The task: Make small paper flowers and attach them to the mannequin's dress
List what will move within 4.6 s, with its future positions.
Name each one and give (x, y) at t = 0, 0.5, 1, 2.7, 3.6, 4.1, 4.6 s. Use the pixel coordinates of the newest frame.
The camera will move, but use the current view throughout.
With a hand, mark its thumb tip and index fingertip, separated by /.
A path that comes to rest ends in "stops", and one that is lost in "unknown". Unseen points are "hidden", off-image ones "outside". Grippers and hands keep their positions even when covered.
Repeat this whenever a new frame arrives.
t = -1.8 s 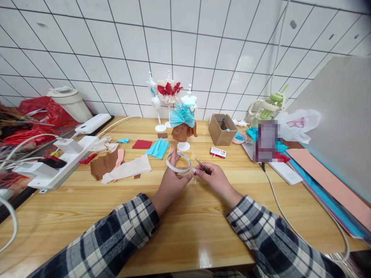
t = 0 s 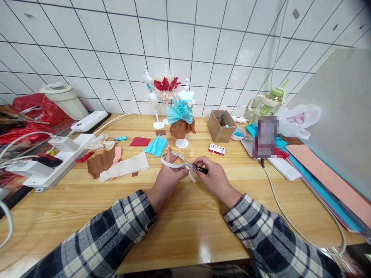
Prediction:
white tape roll: (173, 159) (166, 156) (170, 159) (166, 157) (171, 159) (172, 159) (175, 159)
small black thread snips: (198, 168) (191, 170) (190, 170) (209, 159) (190, 167) (190, 167) (197, 168)
left hand: (191, 169)/(169, 146) (185, 165)/(161, 144) (187, 167)/(164, 145) (184, 164)/(158, 145) (190, 168)/(166, 147) (190, 169)/(167, 146) (191, 169)/(170, 147)
right hand: (195, 169)/(194, 165) (196, 168)/(194, 180) (192, 170)/(193, 179) (210, 159)/(201, 167) (192, 169)/(193, 176) (192, 168)/(193, 177) (197, 165)/(196, 176)

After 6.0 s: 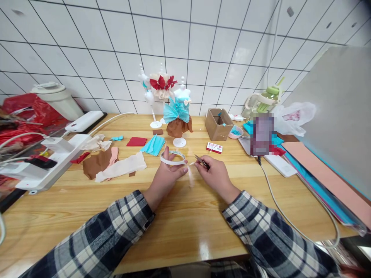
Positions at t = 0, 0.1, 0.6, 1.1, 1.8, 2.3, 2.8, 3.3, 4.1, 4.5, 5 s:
white tape roll: (173, 158) (175, 157) (170, 157) (165, 156) (167, 157) (169, 158) stops
small black thread snips: (202, 162) (205, 160) (199, 166) (200, 163) (189, 169) stops
left hand: (188, 168)/(166, 145) (190, 170)/(168, 146) (188, 167)/(161, 146) (184, 165)/(158, 146) (185, 166)/(157, 146) (187, 168)/(159, 147) (189, 169)/(158, 146) (189, 168)/(160, 147) stops
right hand: (197, 164)/(198, 166) (199, 162)/(199, 163) (192, 170)/(193, 173) (194, 166)/(198, 150) (190, 169)/(194, 178) (188, 170)/(192, 177) stops

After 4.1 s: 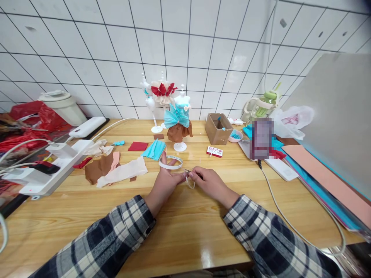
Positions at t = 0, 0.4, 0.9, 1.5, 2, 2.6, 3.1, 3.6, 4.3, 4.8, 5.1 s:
small black thread snips: (190, 172) (191, 172) (191, 173) (197, 165) (199, 169) (198, 170) (198, 173) (204, 166) (193, 172) stops
right hand: (189, 174)/(192, 181) (188, 174)/(191, 180) (189, 174)/(191, 180) (196, 166)/(200, 174) (190, 175)/(189, 169) (189, 175)/(191, 179) (191, 175)/(191, 179) (198, 167)/(194, 166) (194, 170)/(196, 183) stops

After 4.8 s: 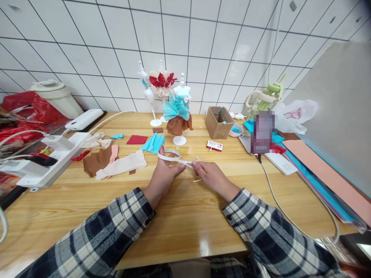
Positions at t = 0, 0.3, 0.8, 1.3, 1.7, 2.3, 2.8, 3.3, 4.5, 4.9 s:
small black thread snips: (191, 164) (190, 166) (189, 167) (189, 167) (190, 167) (190, 167) (194, 162) (215, 152) (190, 168) (188, 168)
right hand: (193, 163)/(195, 175) (191, 165)/(195, 177) (188, 167)/(195, 177) (189, 166)/(195, 177) (189, 165)/(193, 178) (188, 167)/(194, 178) (194, 160)/(198, 172) (206, 154)/(206, 146) (191, 165)/(192, 176) (190, 166)/(189, 176)

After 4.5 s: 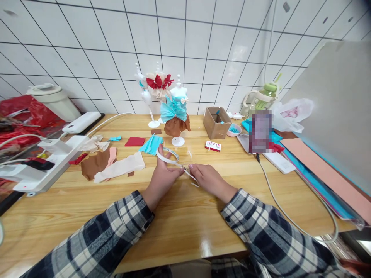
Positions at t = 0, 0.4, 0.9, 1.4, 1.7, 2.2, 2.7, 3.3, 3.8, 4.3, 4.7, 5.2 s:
white tape roll: (168, 156) (170, 156) (169, 156) (169, 156) (170, 156) (173, 157) (173, 162) (171, 159) (171, 161) (166, 158) (168, 159) (170, 160)
small black thread snips: (188, 168) (187, 169) (187, 168) (193, 161) (207, 161) (196, 168) (197, 166) (195, 167) (195, 167) (189, 166) stops
left hand: (185, 168)/(160, 145) (189, 170)/(163, 144) (189, 169)/(159, 146) (190, 171)/(159, 148) (191, 172)/(160, 147) (193, 173)/(167, 146) (189, 169)/(170, 146) (189, 168)/(171, 147) (187, 168)/(173, 149) (182, 162)/(167, 147) (184, 164)/(169, 148) (187, 165)/(170, 147)
right hand: (190, 166)/(191, 177) (189, 167)/(188, 176) (189, 167)/(189, 175) (194, 161)/(196, 172) (198, 159)/(200, 158) (187, 173)/(186, 170) (189, 169)/(188, 170) (188, 169)/(187, 168) (189, 169)/(187, 167) (192, 164)/(191, 177) (190, 165)/(189, 176) (188, 167)/(188, 175)

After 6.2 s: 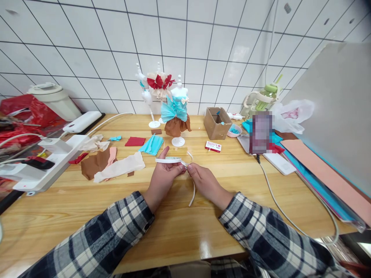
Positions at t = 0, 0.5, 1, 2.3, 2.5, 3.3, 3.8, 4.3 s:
white tape roll: (169, 161) (168, 160) (168, 160) (150, 155) (158, 157) (165, 156) (155, 155) (157, 156)
small black thread snips: (187, 167) (187, 166) (186, 166) (192, 160) (206, 160) (201, 161) (190, 164) (187, 167)
left hand: (186, 166)/(170, 147) (185, 166)/(168, 147) (185, 166)/(170, 148) (171, 154)/(159, 143) (180, 162)/(169, 147) (190, 174)/(180, 151) (183, 167)/(169, 146) (187, 170)/(169, 145)
right hand: (189, 167)/(187, 174) (188, 167)/(188, 175) (187, 168)/(189, 175) (194, 161)/(193, 168) (195, 160)/(197, 151) (195, 163)/(193, 163) (192, 164)/(192, 175) (188, 169)/(190, 178)

